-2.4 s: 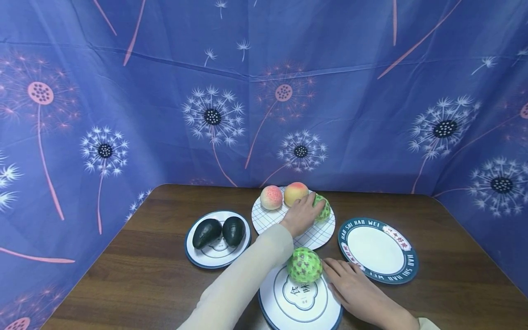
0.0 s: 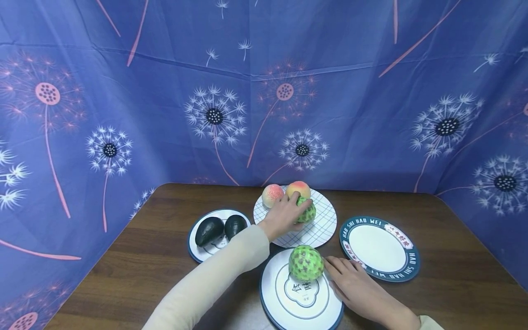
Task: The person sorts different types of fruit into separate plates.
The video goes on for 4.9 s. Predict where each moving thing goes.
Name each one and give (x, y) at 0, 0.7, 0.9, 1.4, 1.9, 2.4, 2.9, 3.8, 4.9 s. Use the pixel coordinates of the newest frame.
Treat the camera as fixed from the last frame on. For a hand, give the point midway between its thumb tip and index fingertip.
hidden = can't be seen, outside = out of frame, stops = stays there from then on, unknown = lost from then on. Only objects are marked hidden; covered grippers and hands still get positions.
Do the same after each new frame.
green spotted custard apple: (304, 211) (290, 218) (288, 221) (280, 235) (273, 249) (273, 263) (273, 266) (276, 277) (286, 292)
left hand: (314, 215) (300, 223) (298, 227) (288, 238) (282, 253) (281, 266) (280, 270) (283, 280) (292, 295)

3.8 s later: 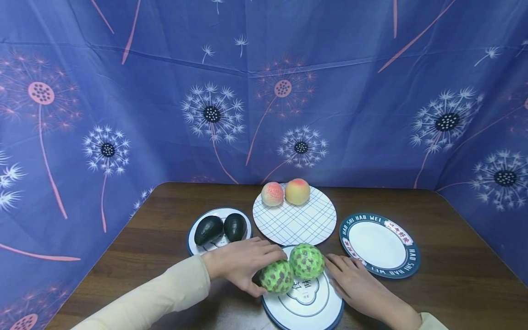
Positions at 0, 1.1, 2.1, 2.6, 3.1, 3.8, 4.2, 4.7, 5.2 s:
green spotted custard apple: (276, 276) (286, 291) stops
left hand: (283, 279) (293, 294) (294, 274) (291, 247) (289, 225) (283, 198) stops
right hand: (332, 275) (332, 275) (333, 273) (344, 261) (367, 248) (400, 240) (409, 241) (412, 244) (414, 245)

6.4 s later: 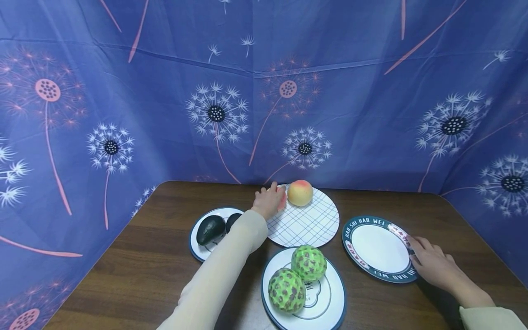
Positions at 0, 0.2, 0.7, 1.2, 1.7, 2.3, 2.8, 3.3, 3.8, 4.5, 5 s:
pink speckled peach: (276, 199) (277, 199) (279, 201) (290, 203) (310, 207) (336, 216) (354, 226) (362, 233) (364, 236) stops
left hand: (286, 198) (286, 200) (289, 203) (301, 207) (321, 212) (346, 224) (365, 232) (371, 240) (372, 245) (374, 248) (368, 246)

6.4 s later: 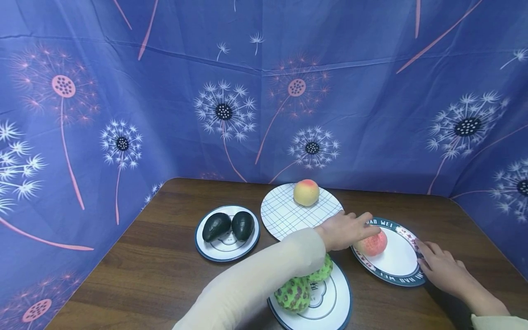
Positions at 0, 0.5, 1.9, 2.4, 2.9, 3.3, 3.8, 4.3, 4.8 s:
left hand: (375, 240) (368, 232) (316, 200) (316, 197) (316, 196) (313, 192) (314, 194) stops

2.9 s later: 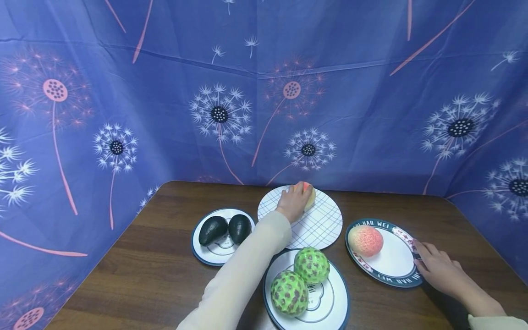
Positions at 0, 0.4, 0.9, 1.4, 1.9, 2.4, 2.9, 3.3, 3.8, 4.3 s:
yellow peach with red blush: (304, 195) (303, 197) (303, 198) (303, 198) (303, 199) (309, 198) (325, 199) (343, 202) (369, 208) (386, 216)
left hand: (313, 197) (310, 193) (311, 196) (313, 198) (310, 200) (318, 202) (334, 203) (353, 206) (379, 212) (393, 222)

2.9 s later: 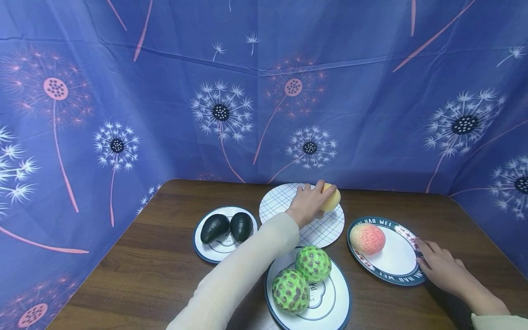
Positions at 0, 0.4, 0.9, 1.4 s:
yellow peach with red blush: (327, 197) (346, 200) (372, 206) (389, 215)
left hand: (336, 202) (356, 205) (382, 211) (396, 221)

